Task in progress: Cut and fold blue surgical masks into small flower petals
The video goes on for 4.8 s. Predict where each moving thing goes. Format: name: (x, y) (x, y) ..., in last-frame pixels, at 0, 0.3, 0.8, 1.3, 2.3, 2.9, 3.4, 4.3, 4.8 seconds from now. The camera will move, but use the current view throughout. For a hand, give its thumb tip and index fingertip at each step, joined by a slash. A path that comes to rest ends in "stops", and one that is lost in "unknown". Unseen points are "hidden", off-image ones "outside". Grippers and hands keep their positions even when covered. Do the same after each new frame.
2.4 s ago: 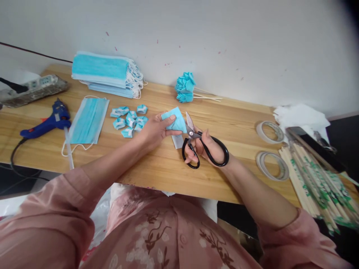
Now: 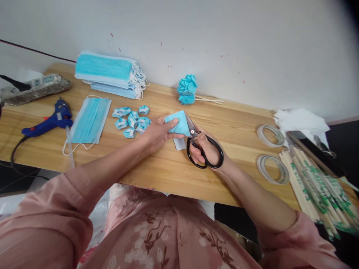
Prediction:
black-handled scissors: (200, 143) (200, 144) (200, 144) (202, 142) (202, 142) (203, 144) (201, 143) (217, 127) (218, 124)
left hand: (183, 118)/(183, 120) (183, 117)/(181, 122) (186, 120)/(183, 124) (188, 123)/(186, 127) (188, 123)/(187, 126) (189, 123)/(186, 127) (189, 123)/(186, 127) (177, 114)/(178, 119) (175, 112)/(176, 117)
right hand: (201, 130)/(182, 122) (211, 128)/(178, 127) (209, 130)/(179, 124) (208, 127)/(183, 122) (208, 128)/(185, 121) (207, 130)/(183, 123) (206, 131)/(183, 122) (207, 124)/(202, 122) (208, 127)/(213, 117)

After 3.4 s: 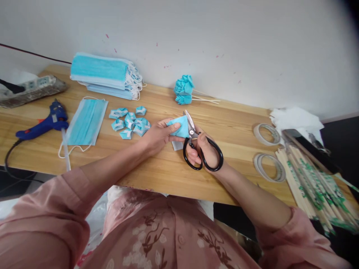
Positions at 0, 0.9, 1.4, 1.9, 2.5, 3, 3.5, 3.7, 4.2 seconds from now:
black-handled scissors: (198, 143) (213, 127) (215, 124) (220, 126) (224, 126) stops
blue mask fabric piece: (179, 127) (172, 121) (170, 122) (173, 123) (182, 138) (187, 137) (190, 133) (205, 122) (205, 124)
left hand: (185, 123)/(183, 127) (174, 115)/(175, 119) (172, 113)/(173, 117) (176, 116)/(176, 120) (190, 134)/(185, 133) (188, 135)/(180, 137) (181, 128)/(181, 124) (176, 127)/(179, 124) (174, 136)/(179, 134)
right hand: (202, 131)/(180, 122) (204, 124)/(199, 122) (205, 127)/(210, 117) (217, 124)/(221, 114) (186, 133)/(186, 122) (195, 128)/(188, 121) (196, 125)/(198, 128) (213, 113)/(211, 118) (213, 114)/(210, 121)

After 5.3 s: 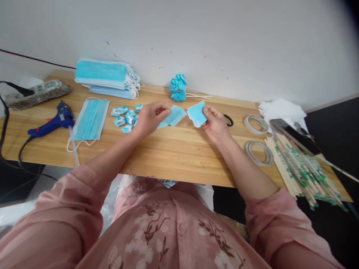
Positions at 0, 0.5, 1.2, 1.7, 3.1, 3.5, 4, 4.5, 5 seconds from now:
thin white tape roll: (259, 152) (259, 152) (259, 152) (259, 152) (259, 152) (260, 154) (254, 130) (207, 141) (207, 141)
blue mask fabric piece: (197, 114) (186, 130) (186, 130) (187, 128) (181, 123) stops
white and blue mask fabric piece: (175, 115) (178, 117) (178, 121) (171, 128) (164, 136) stops
left hand: (170, 113)/(169, 116) (177, 113)/(171, 119) (173, 115)/(172, 114) (168, 117)/(175, 117) (169, 113)/(172, 100) (177, 136)/(181, 132) (171, 115)/(176, 113) (163, 115)/(170, 115) (169, 120)/(176, 117)
right hand: (204, 106)/(202, 115) (186, 121)/(187, 103) (186, 123)/(182, 125) (193, 119)/(191, 119) (253, 150)/(253, 143) (258, 161)/(255, 162) (254, 139)/(251, 135) (205, 128)/(203, 130) (188, 119)/(190, 121)

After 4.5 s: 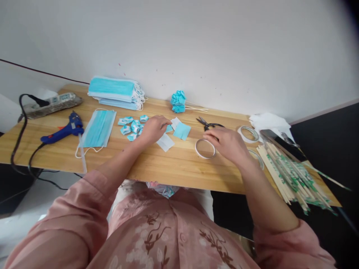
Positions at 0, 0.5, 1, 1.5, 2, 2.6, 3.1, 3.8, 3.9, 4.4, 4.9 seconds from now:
thin white tape roll: (205, 149) (205, 148) (205, 148) (205, 148) (205, 148) (205, 148) (195, 136) (189, 122) (190, 121) (193, 130) (191, 124)
blue mask fabric piece: (182, 132) (181, 131) (190, 125) (193, 123) (183, 136) stops
blue and white mask fabric piece: (169, 129) (169, 129) (169, 129) (169, 131) (168, 116) (176, 123) stops
left hand: (165, 125)/(172, 125) (171, 130)/(177, 127) (164, 123)/(172, 120) (168, 131)/(168, 134) (163, 109)/(161, 113) (182, 143)/(184, 143) (183, 128)/(184, 134) (181, 125)/(182, 132) (179, 123)/(181, 132) (184, 132)/(185, 141) (180, 128)/(183, 137)
right hand: (203, 137)/(201, 139) (187, 129)/(189, 130) (197, 123)/(195, 124) (195, 122)/(197, 122) (185, 129)/(184, 122) (203, 128)/(198, 126) (199, 129)/(198, 127) (197, 120)/(194, 122) (200, 120)/(196, 121) (202, 123)/(196, 122) (204, 119)/(193, 125)

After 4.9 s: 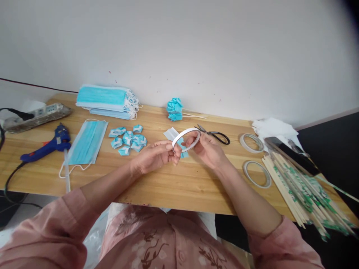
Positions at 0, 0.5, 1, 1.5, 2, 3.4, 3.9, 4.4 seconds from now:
thin white tape roll: (186, 140) (186, 148) (186, 144) (187, 149) (187, 146) (187, 149) (186, 154) (184, 134)
left hand: (174, 145)/(177, 154) (176, 147)/(177, 157) (172, 146)/(173, 159) (178, 153)/(177, 162) (175, 153)/(176, 160) (178, 155)/(175, 161) (179, 157)/(177, 163) (171, 135)/(172, 135)
right hand: (201, 135)/(190, 138) (200, 140)/(190, 146) (205, 136)/(195, 150) (201, 142)/(193, 153) (206, 138)/(195, 151) (201, 142)/(193, 154) (195, 147)/(190, 158) (185, 146)/(179, 144)

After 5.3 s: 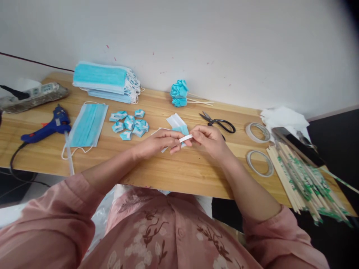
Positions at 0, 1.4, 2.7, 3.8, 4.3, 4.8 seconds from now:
black-handled scissors: (217, 124) (217, 124) (217, 124) (217, 124) (214, 126) (225, 126)
thin white tape roll: (187, 138) (187, 146) (191, 126) (187, 132) (174, 134) (173, 125)
left hand: (180, 142)/(188, 148) (183, 149)/(180, 157) (183, 131)/(179, 131) (181, 135)/(176, 138) (172, 117)/(166, 123) (165, 113)/(164, 120)
right hand: (191, 132)/(191, 143) (189, 141)/(189, 150) (185, 136)/(185, 134) (186, 136)/(182, 134) (215, 124)/(216, 119) (218, 125)/(219, 112)

